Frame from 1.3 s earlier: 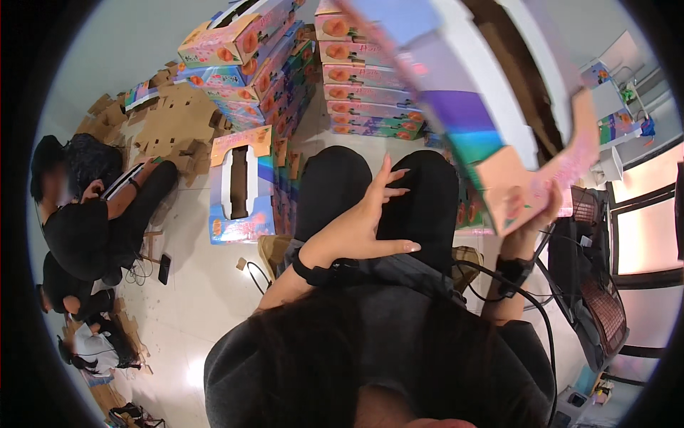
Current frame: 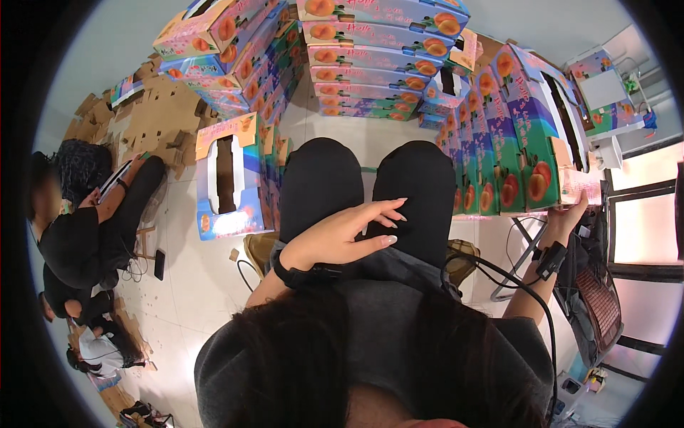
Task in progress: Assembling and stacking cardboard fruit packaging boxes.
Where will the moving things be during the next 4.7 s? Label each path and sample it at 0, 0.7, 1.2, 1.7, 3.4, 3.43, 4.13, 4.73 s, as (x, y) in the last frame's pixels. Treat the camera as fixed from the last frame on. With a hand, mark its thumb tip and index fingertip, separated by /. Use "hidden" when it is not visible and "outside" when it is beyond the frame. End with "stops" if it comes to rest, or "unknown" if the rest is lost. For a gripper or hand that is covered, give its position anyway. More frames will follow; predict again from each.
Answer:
left hand: (391, 242)/(404, 200) (499, 214)/(510, 183) (501, 241)/(499, 194) (505, 250)/(502, 199) (505, 232)/(487, 191) (506, 232)/(487, 191) (492, 216)/(479, 194) (488, 221)/(474, 198)
right hand: (585, 190)/(573, 176) (573, 214)/(562, 202) (571, 211)/(559, 201) (569, 199)/(566, 188) (539, 195)/(540, 187) (541, 194)/(542, 186) (546, 191)/(542, 182) unknown

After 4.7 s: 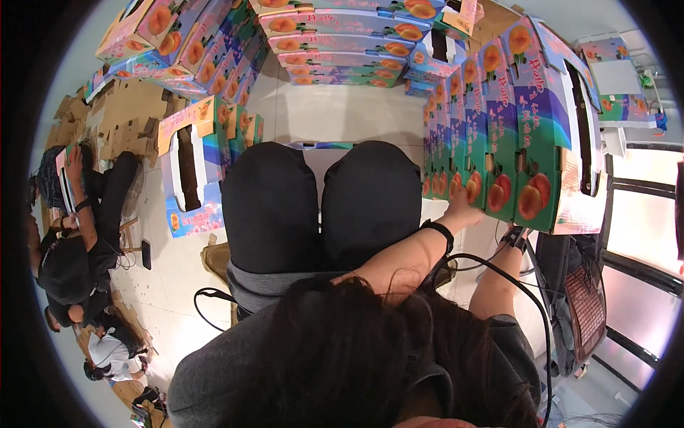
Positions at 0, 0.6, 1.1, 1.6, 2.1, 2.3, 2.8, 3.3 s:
left hand: (478, 215)/(465, 185) (483, 229)/(470, 199) (484, 232)/(465, 197) (491, 218)/(466, 174) (244, 199)/(213, 150) (183, 158)/(164, 144) (241, 187)/(202, 168) (236, 191)/(204, 168)

